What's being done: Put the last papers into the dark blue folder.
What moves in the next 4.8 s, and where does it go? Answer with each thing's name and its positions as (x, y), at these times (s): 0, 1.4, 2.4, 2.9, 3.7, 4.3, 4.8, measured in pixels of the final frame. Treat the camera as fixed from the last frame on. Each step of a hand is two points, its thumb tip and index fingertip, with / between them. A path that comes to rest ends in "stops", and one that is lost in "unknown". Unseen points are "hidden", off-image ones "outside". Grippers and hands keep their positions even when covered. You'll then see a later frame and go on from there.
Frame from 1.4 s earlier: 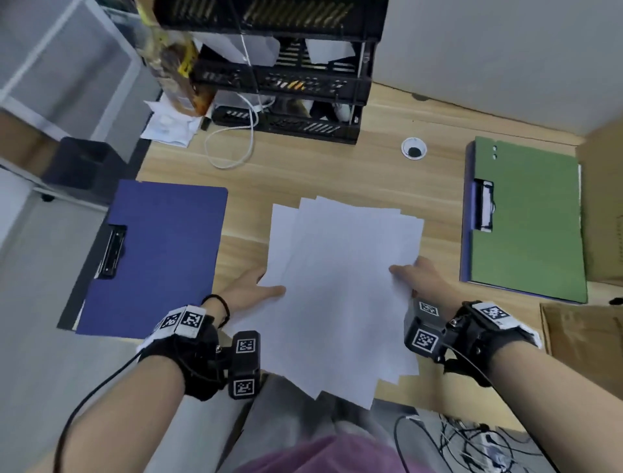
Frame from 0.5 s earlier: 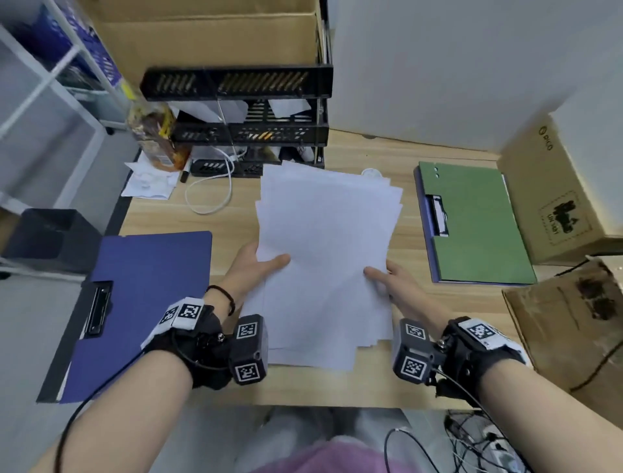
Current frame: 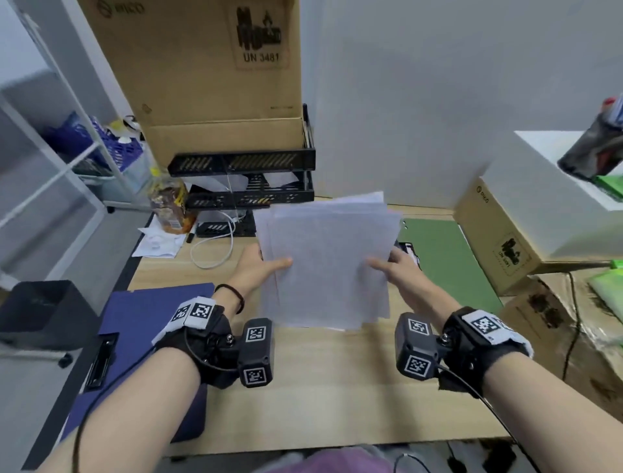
stack of white papers: (328, 261) (327, 276) (332, 268) (350, 279) (340, 229) (338, 285) (331, 284)
left hand: (293, 260)/(288, 243) (301, 269)/(293, 255) (299, 283)/(301, 266) (325, 237)/(321, 232) (282, 249)/(280, 232) (280, 281)/(280, 270) (277, 298)/(281, 287)
right hand: (366, 260)/(364, 247) (367, 284)/(353, 268) (358, 272)/(353, 265) (370, 270)/(367, 275) (391, 241)/(387, 229) (392, 282)/(386, 267) (387, 288)/(376, 278)

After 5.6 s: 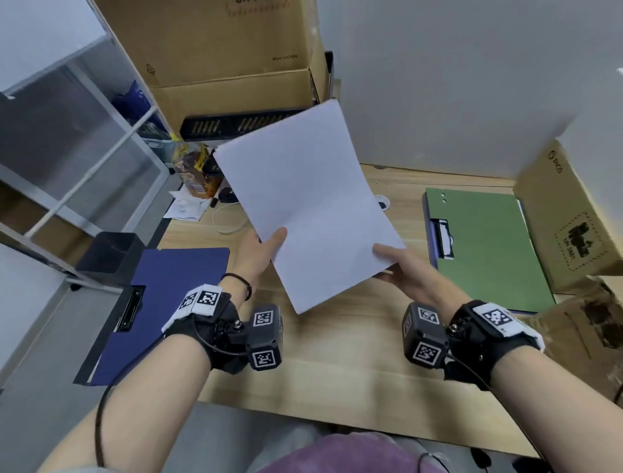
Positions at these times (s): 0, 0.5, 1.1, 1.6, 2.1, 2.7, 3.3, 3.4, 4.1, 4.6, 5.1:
stack of white papers: (311, 207) (341, 241) (331, 269) (246, 286) (212, 304) (299, 296) (409, 267) (399, 255) (284, 238) (341, 286) (356, 309)
dark blue clip folder: (162, 310) (162, 310) (162, 310) (162, 310) (155, 306) (247, 297) (351, 315) (345, 313) (283, 322) (278, 301) (276, 304)
left hand: (285, 228)/(284, 218) (302, 240)/(300, 228) (282, 252)/(294, 249) (205, 285)/(219, 273) (140, 317)/(143, 302) (224, 289)/(222, 284) (315, 282)/(321, 284) (315, 285)/(320, 282) (221, 297)/(220, 269) (244, 292)/(243, 272) (255, 295)/(256, 287)
right hand: (371, 249)/(366, 238) (382, 255)/(375, 239) (364, 271)/(355, 264) (269, 276)/(261, 268) (233, 290)/(232, 297) (319, 296)/(317, 299) (429, 280)/(422, 279) (419, 267)/(409, 263) (307, 251)/(304, 252) (363, 289)/(365, 290) (378, 302)/(375, 304)

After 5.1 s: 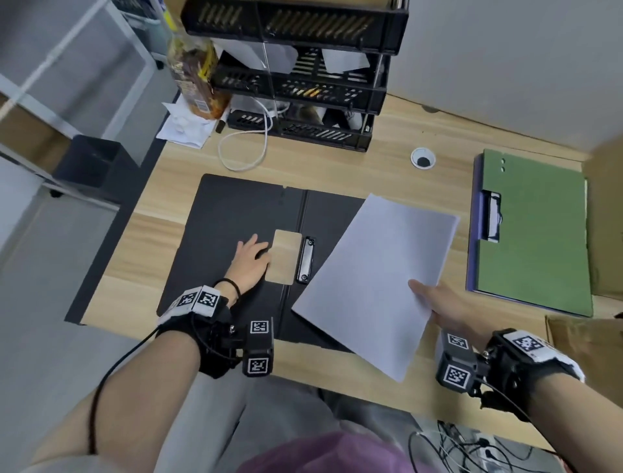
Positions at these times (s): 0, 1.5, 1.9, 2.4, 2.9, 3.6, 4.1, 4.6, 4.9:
stack of white papers: (382, 283) (364, 276) (363, 276) (358, 271) (358, 276) (350, 265) stops
dark blue clip folder: (292, 265) (299, 262) (299, 262) (299, 262) (299, 262) (298, 266) (281, 258) (289, 245) (356, 260)
left hand: (270, 252)/(269, 241) (311, 259)/(305, 247) (310, 257)/(303, 245) (310, 259)/(306, 248) (317, 264)/(302, 246) (207, 256)/(208, 247) (173, 260)/(170, 240) (283, 216)/(297, 210) (361, 250)/(378, 241)
right hand: (410, 282)/(402, 280) (399, 267)/(396, 278) (399, 268)/(403, 278) (392, 263)/(401, 269) (403, 274)/(415, 263) (331, 256)/(329, 262) (307, 262)/(306, 248) (317, 186)/(295, 196) (403, 242)/(380, 230)

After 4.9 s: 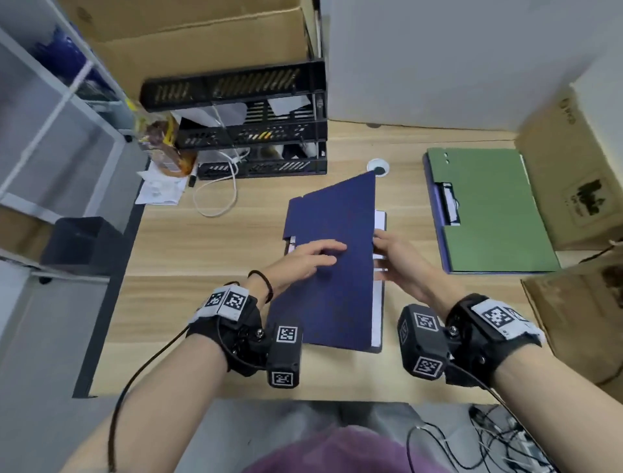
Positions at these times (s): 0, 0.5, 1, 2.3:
stack of white papers: (378, 288) (378, 288) (282, 283) (438, 188)
dark blue clip folder: (329, 268) (335, 276) (324, 294) (473, 201)
left hand: (333, 259)/(346, 248) (284, 292)/(285, 289) (270, 312)/(280, 303) (420, 214)/(423, 209)
right hand: (367, 243)/(345, 238) (399, 290)/(391, 288) (379, 309)/(367, 308) (484, 261)/(469, 259)

